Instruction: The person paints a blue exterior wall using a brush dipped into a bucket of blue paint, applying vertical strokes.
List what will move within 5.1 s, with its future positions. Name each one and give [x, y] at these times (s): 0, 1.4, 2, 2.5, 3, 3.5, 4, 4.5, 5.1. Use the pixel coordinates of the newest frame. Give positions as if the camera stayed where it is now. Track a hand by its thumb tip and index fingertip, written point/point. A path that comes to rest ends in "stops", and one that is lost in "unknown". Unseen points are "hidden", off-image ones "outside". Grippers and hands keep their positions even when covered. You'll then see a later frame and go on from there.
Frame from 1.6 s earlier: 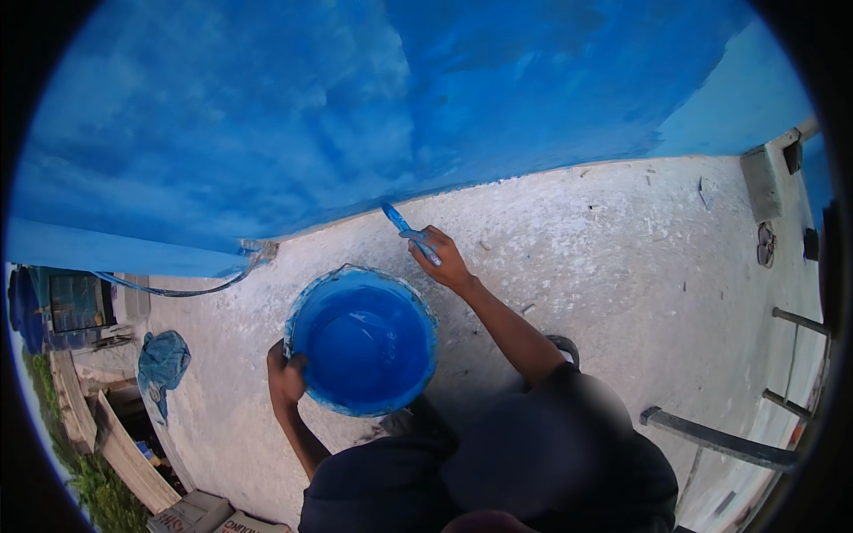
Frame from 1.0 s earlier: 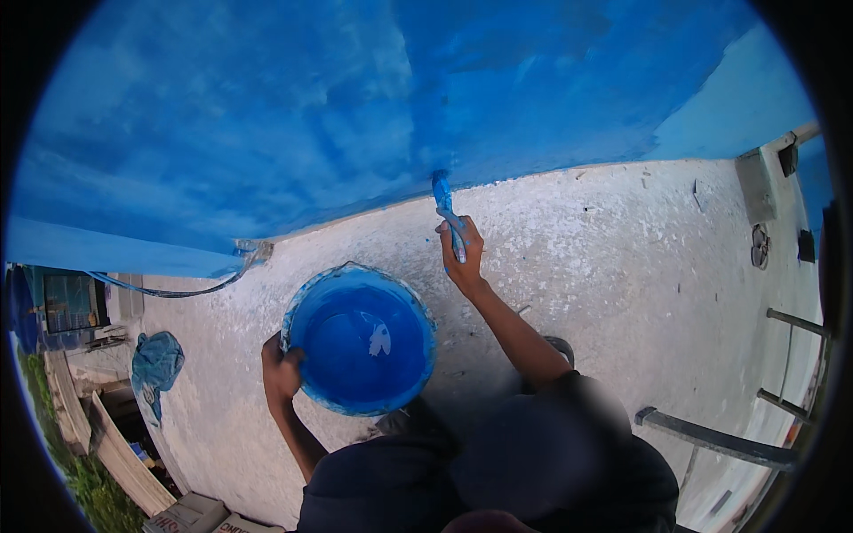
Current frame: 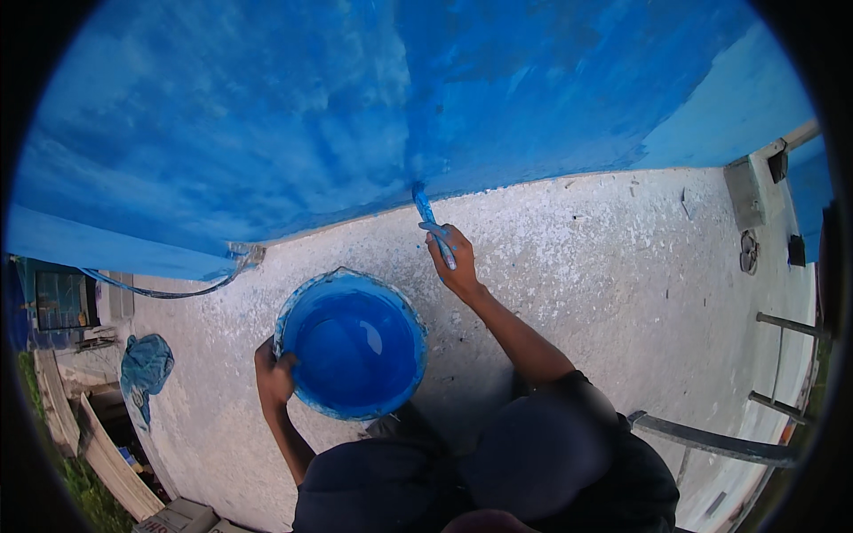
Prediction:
blue paintbrush: [432, 224] [402, 278] [395, 317] [394, 317] [395, 316] [412, 314] [440, 207] [442, 213] [439, 202]
left hand: [293, 360]/[296, 344] [295, 354]/[295, 337] [295, 353]/[294, 340] [297, 351]/[294, 341] [299, 346]/[297, 336] [313, 343]/[313, 348] [300, 338]/[303, 343] stops
right hand: [432, 237]/[427, 225] [412, 280]/[400, 282] [393, 317]/[390, 318] [392, 321]/[392, 317] [394, 318]/[394, 315] [412, 312]/[404, 314] [448, 222]/[435, 212] [450, 212]/[437, 208] [454, 205]/[442, 196]

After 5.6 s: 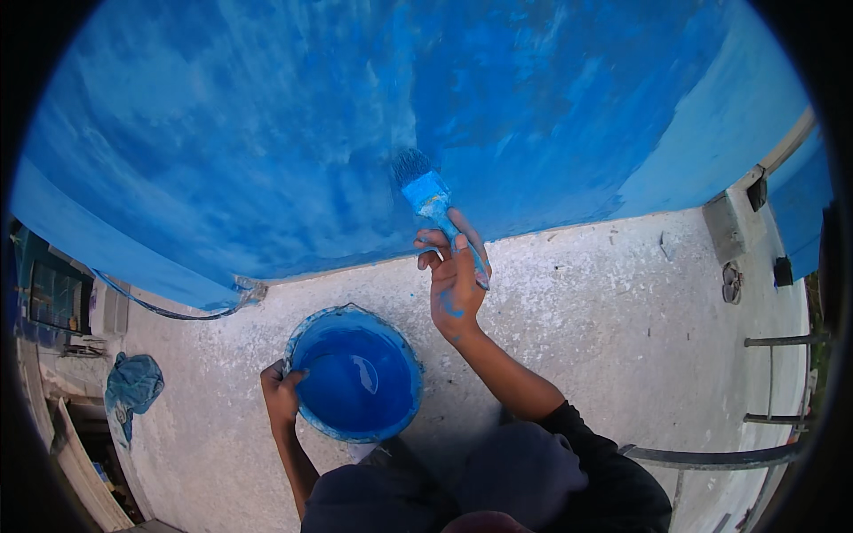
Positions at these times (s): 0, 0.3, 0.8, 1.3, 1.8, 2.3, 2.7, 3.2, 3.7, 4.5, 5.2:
bucket of blue paint: [353, 374] [355, 373] [355, 373] [354, 373] [356, 374] [357, 374] [358, 373] [383, 368] [447, 306] hidden hidden
blue paintbrush: [439, 213] [434, 259] [433, 236] [429, 234] [419, 271] [422, 272] [421, 276] [466, 278] [570, 218] hidden hidden
left hand: [300, 373]/[302, 376] [302, 374]/[304, 376] [301, 374]/[305, 373] [301, 376]/[304, 374] [303, 373]/[306, 371] [307, 372]/[308, 372] [311, 371]/[313, 369] [328, 373]/[331, 365] [356, 289]/[367, 288] unknown
right hand: [462, 238]/[447, 212] [446, 255]/[437, 246] [450, 238]/[438, 226] [445, 236]/[432, 227] [438, 269]/[422, 266] [441, 272]/[426, 268] [447, 274]/[429, 272] [502, 262]/[479, 275] [572, 170]/[561, 195] unknown

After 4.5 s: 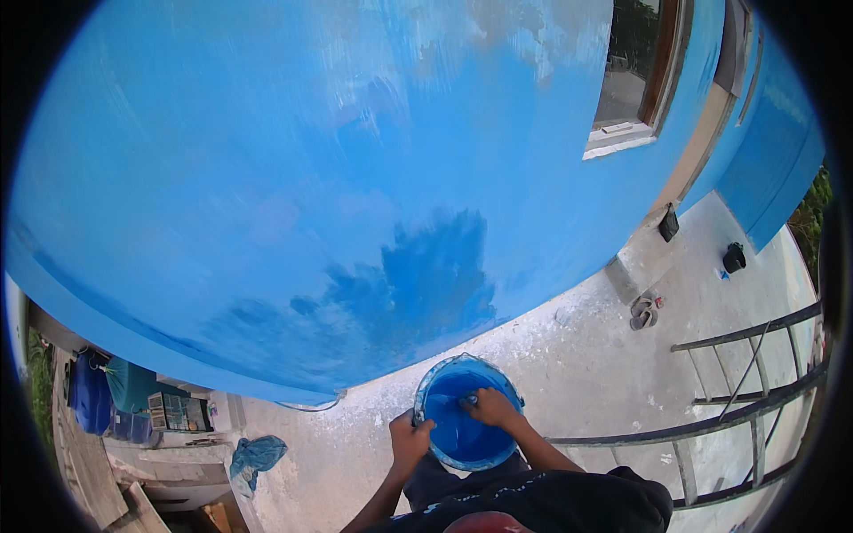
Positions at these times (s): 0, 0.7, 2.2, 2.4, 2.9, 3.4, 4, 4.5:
bucket of blue paint: [468, 413] [431, 439] [428, 511] [425, 509] [375, 494] [271, 418] [188, 375] [213, 389]
blue paintbrush: [469, 402] [438, 419] [416, 483] [410, 488] [366, 476] [215, 369] [135, 349] [217, 404]
left hand: [431, 422]/[428, 421] [395, 462]/[394, 461] [402, 526]/[397, 519] [393, 523]/[391, 521] [343, 505]/[345, 507] [228, 437]/[229, 425] [154, 401]/[157, 390] [194, 408]/[197, 411]
right hand: [464, 405]/[466, 402] [431, 424]/[430, 417] [412, 493]/[409, 483] [407, 495]/[406, 486] [360, 478]/[368, 472] [204, 359]/[213, 358] [122, 350]/[140, 344] [201, 397]/[222, 407]

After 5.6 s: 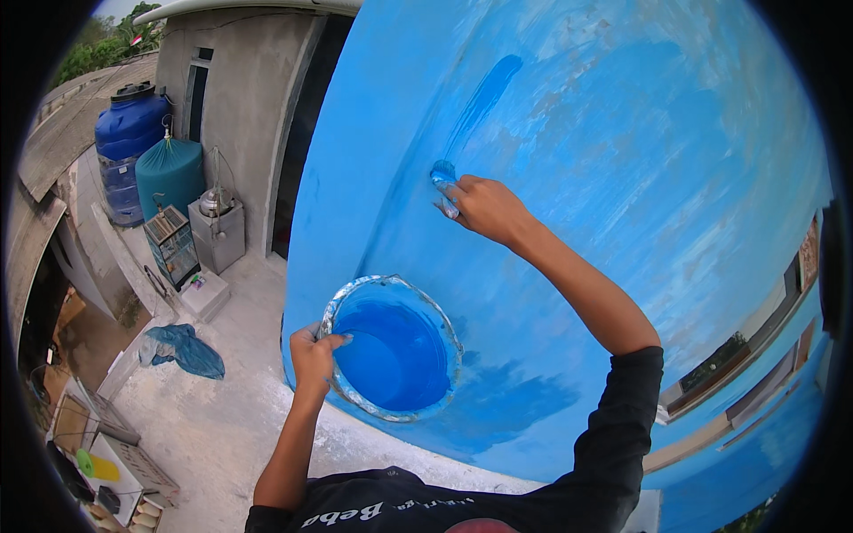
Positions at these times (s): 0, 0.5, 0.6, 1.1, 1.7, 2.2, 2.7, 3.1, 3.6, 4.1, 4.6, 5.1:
bucket of blue paint: [391, 349] [394, 355] [388, 356] [388, 360] [380, 363] [376, 363] [370, 362] stops
blue paintbrush: [445, 187] [528, 30] [470, 88] [543, 89] [474, 175] [484, 217] [548, 139] [435, 246] [446, 188] [483, 147] [416, 269] [449, 184]
left hand: [342, 338]/[345, 334] [346, 341]/[345, 344] [344, 342]/[343, 345] [344, 343]/[344, 342] [337, 343]/[341, 341] [332, 348]/[335, 343] [329, 349]/[331, 341] [330, 351]/[332, 347] [326, 355]/[325, 348] [323, 355]/[320, 348] [332, 354]/[332, 348] [327, 356]/[327, 351]
right hand: [444, 208]/[453, 195] [515, 42]/[515, 34] [466, 101]/[468, 84] [544, 93]/[546, 83] [475, 182]/[478, 175] [482, 236]/[480, 216] [546, 149]/[549, 134] [438, 253]/[438, 246] [446, 209]/[442, 188] [481, 151]/[482, 142] [418, 276]/[418, 268] [446, 194]/[451, 183]

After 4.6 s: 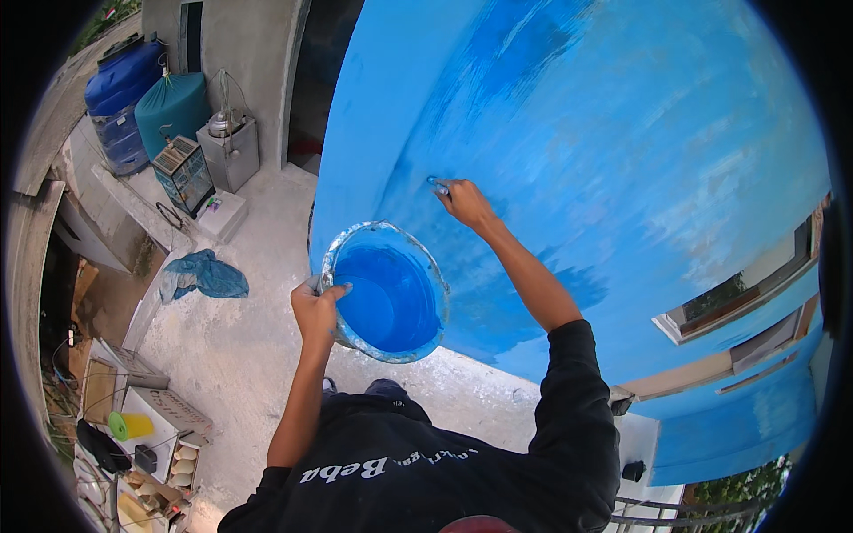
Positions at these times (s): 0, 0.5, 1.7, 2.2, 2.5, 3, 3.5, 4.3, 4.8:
bucket of blue paint: [384, 292] [378, 292] [376, 288] [391, 313] [425, 380] [478, 425] [500, 425] [491, 414] [488, 415]
blue paintbrush: [439, 185] [478, 93] [459, 106] [476, 230] [424, 373] [468, 418] [490, 413] [482, 403] [472, 405]
left hand: [343, 290]/[343, 282] [337, 292]/[337, 286] [336, 293]/[334, 289] [349, 317]/[347, 312] [390, 373]/[389, 369] [449, 414]/[450, 410] [476, 408]/[478, 404] [465, 396]/[470, 389] [464, 399]/[465, 397]
right hand: [440, 193]/[440, 184] [474, 105]/[481, 93] [459, 104]/[458, 100] [494, 223]/[479, 222] [430, 378]/[424, 380] [469, 418]/[464, 426] [492, 412]/[483, 418] [486, 403]/[474, 409] [476, 406]/[465, 409]

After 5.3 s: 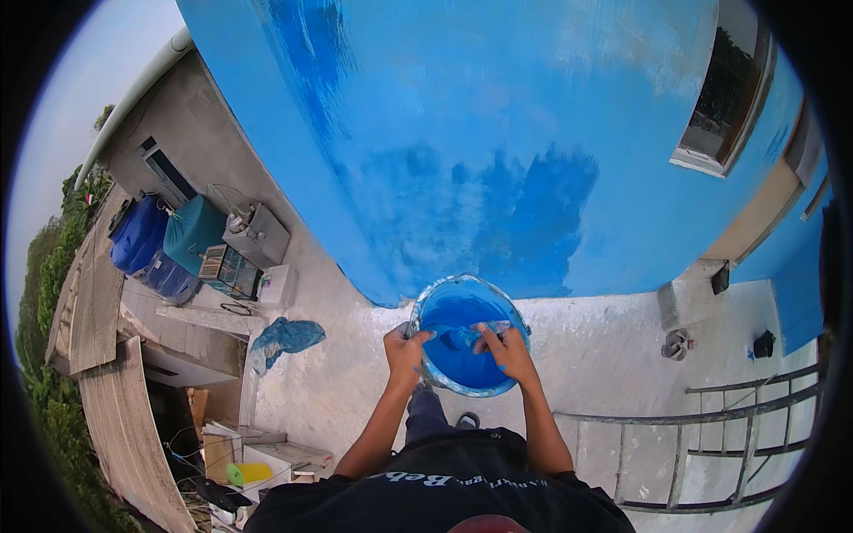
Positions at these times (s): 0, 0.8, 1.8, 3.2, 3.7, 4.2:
bucket of blue paint: [469, 336] [364, 233] [344, 227] [345, 234] [344, 235] [349, 244]
blue paintbrush: [475, 333] [341, 63] [334, 151] outside [336, 134] [320, 111]
left hand: [426, 335]/[429, 328] [324, 244]/[323, 238] [311, 245]/[311, 238] [317, 250]/[315, 247] [315, 247]/[314, 246] [315, 257]/[314, 252]
right hand: [482, 328]/[475, 336] [357, 28]/[350, 52] [332, 134]/[337, 151] outside [338, 140]/[335, 134] [321, 120]/[317, 109]

